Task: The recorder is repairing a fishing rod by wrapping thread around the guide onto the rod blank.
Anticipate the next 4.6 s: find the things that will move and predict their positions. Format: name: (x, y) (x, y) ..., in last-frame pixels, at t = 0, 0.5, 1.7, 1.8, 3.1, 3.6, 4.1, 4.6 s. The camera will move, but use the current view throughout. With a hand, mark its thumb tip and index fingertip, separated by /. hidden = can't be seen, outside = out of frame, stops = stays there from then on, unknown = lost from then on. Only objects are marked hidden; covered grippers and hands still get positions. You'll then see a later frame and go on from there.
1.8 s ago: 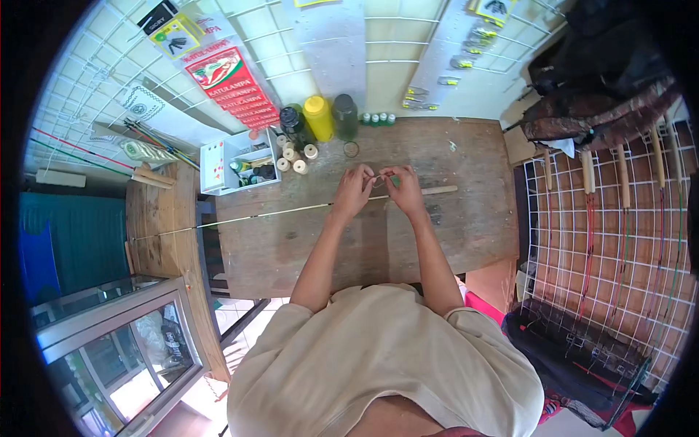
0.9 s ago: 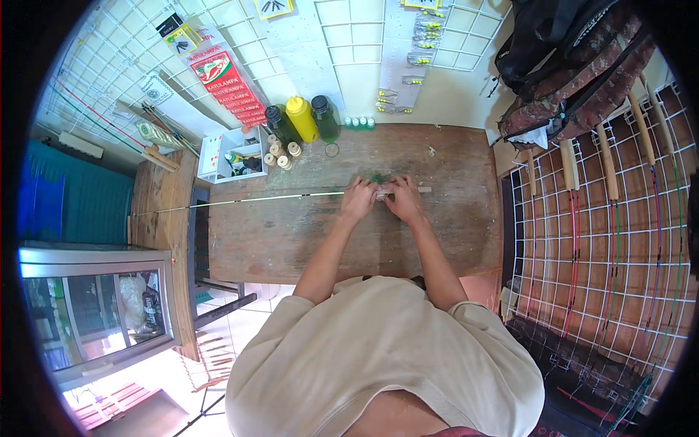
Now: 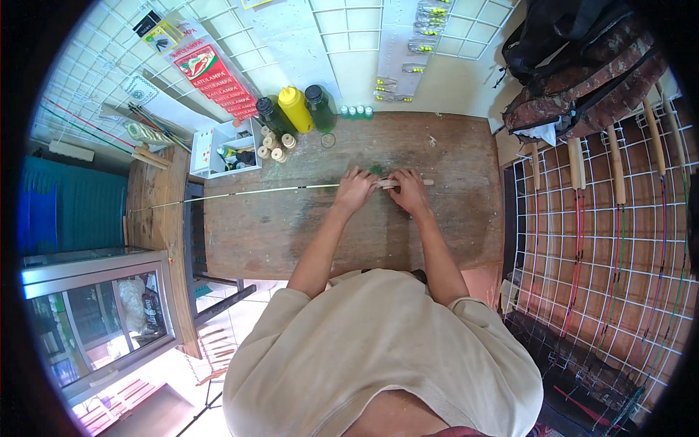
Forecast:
right hand: (392, 191)/(391, 179) (393, 194)/(391, 180) (388, 195)/(382, 174) (388, 194)/(382, 173) (389, 188)/(388, 178) (395, 193)/(391, 185) (394, 206)/(387, 200) (386, 203)/(384, 193)

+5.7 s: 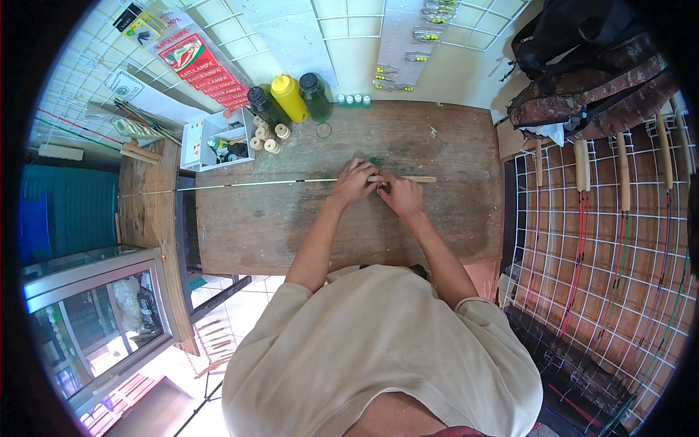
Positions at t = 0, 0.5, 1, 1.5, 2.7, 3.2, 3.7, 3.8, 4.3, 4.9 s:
pale yellow fishing rod with wooden handle: (299, 181) (300, 181) (302, 186) (303, 192) (296, 185) (297, 190) (300, 197) (298, 195) stops

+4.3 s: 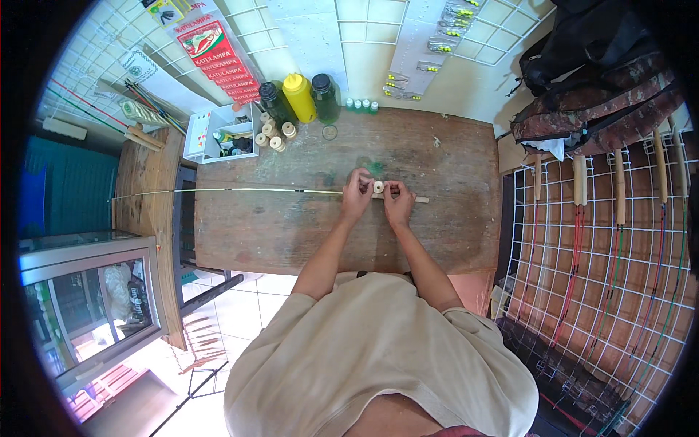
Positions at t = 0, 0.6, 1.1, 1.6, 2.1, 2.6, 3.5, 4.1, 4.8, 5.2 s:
pale yellow fishing rod with wooden handle: (299, 190) (299, 192) (298, 189) (300, 183) (302, 179) (301, 176) (295, 174) (287, 159) (314, 136) (319, 128)
small wooden spool reel: (378, 187) (376, 189) (377, 186) (380, 183) (380, 182) (381, 180) (376, 187) (360, 183) (359, 170) (359, 168)
left hand: (372, 183)/(367, 172) (367, 187)/(365, 179) (371, 201)/(375, 178) (368, 196)/(369, 171) (372, 195)/(373, 167) (367, 193)/(368, 181) (363, 204)/(360, 198) (356, 191)/(352, 185) (355, 182)/(347, 173) (350, 180)/(348, 171)
right hand: (384, 185)/(386, 185) (384, 190)/(386, 188) (381, 203)/(381, 181) (385, 200)/(386, 179) (383, 200)/(389, 174) (383, 197)/(384, 179) (380, 196)/(376, 183) (369, 194)/(369, 183) (362, 187)/(365, 174) (360, 184)/(363, 173)

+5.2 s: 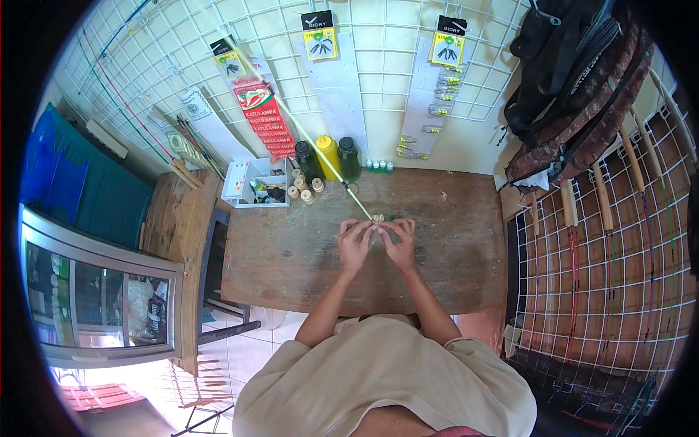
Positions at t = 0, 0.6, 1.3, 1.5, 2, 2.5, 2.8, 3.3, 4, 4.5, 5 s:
pale yellow fishing rod with wooden handle: (344, 184) (345, 184) (321, 176) (301, 172) (234, 166) (164, 157) (144, 154) (130, 155) (147, 136) (139, 151) (141, 140)
small wooden spool reel: (378, 219) (376, 218) (359, 211) (344, 213) (277, 212) (220, 206) (193, 200) (177, 188) (173, 181) (178, 178) (177, 175)
left hand: (370, 229)/(369, 221) (365, 230)/(367, 225) (348, 225)/(350, 218) (334, 225)/(336, 219) (279, 224)/(276, 218) (226, 215)/(222, 211) (200, 207)/(196, 203) (182, 198)/(179, 195) (179, 190)/(176, 186) (182, 190)/(180, 184) (182, 186)/(179, 180)
right hand: (379, 232)/(381, 223) (377, 231)/(377, 220) (360, 225)/(360, 213) (347, 226)/(347, 215) (287, 225)/(285, 216) (229, 217)/(228, 208) (204, 208)/(202, 199) (185, 197)/(186, 189) (182, 188)/(182, 182) (185, 185)/(184, 180) (185, 181)/(185, 175)

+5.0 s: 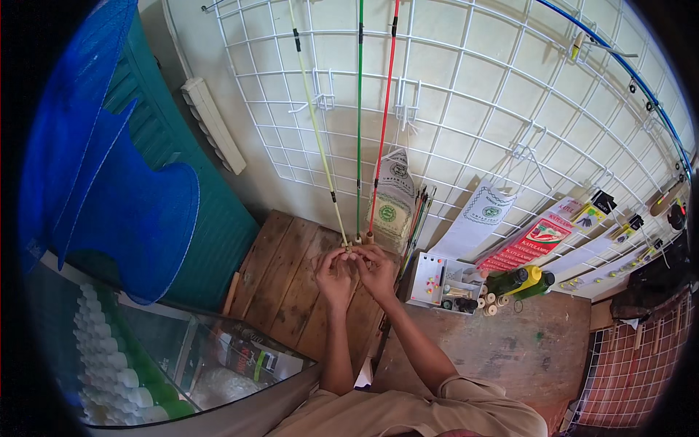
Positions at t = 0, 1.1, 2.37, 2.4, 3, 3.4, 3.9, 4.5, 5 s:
pale yellow fishing rod with wooden handle: (330, 184) (364, 179) (357, 185) stops
left hand: (342, 260)/(343, 251) (350, 246)/(348, 240) (355, 252)/(343, 241) (355, 253)/(345, 242) (401, 260)/(406, 246) (402, 258)/(408, 246) (402, 272)/(402, 260) (406, 274)/(410, 268) (405, 283)/(403, 269)
right hand: (353, 257)/(353, 248) (362, 248)/(361, 238) (384, 258)/(385, 250) (387, 258)/(387, 251) (417, 251)/(421, 239) (414, 250)/(417, 247) (414, 257)/(417, 254) (417, 271)/(418, 257) (412, 273)/(410, 265)

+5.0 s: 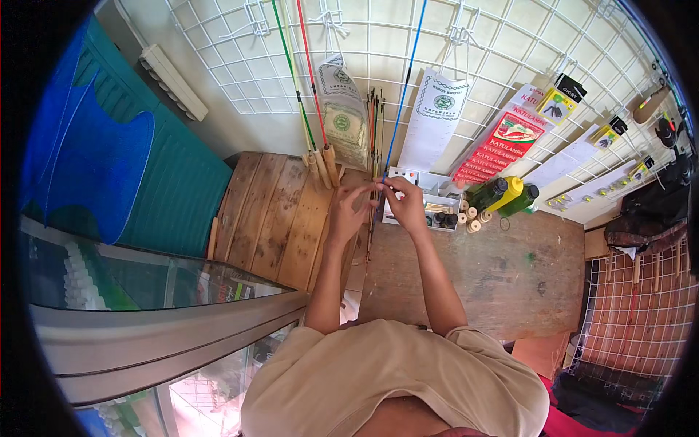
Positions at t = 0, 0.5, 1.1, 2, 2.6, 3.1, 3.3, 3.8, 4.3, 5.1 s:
blue fishing rod with wooden handle: (389, 158) (385, 148) (380, 138) (380, 132) (443, 105) (353, 105) (373, 123) (426, 177) (465, 216) (462, 229)
left hand: (374, 199)/(371, 185) (377, 201)/(376, 196) (368, 203)/(367, 190) (371, 202)/(369, 195) (399, 199)/(396, 192) (424, 209)/(427, 204) (439, 225)/(448, 221) (503, 244)/(509, 240) (530, 259)/(532, 256) (525, 258)/(527, 254)
right hand: (380, 187)/(377, 179) (389, 194)/(387, 179) (373, 209)/(370, 200) (378, 211)/(376, 198) (395, 211)/(396, 202) (440, 226)/(438, 219) (457, 237)/(455, 231) (510, 249)/(510, 243) (536, 262)/(535, 258) (529, 264)/(528, 259)

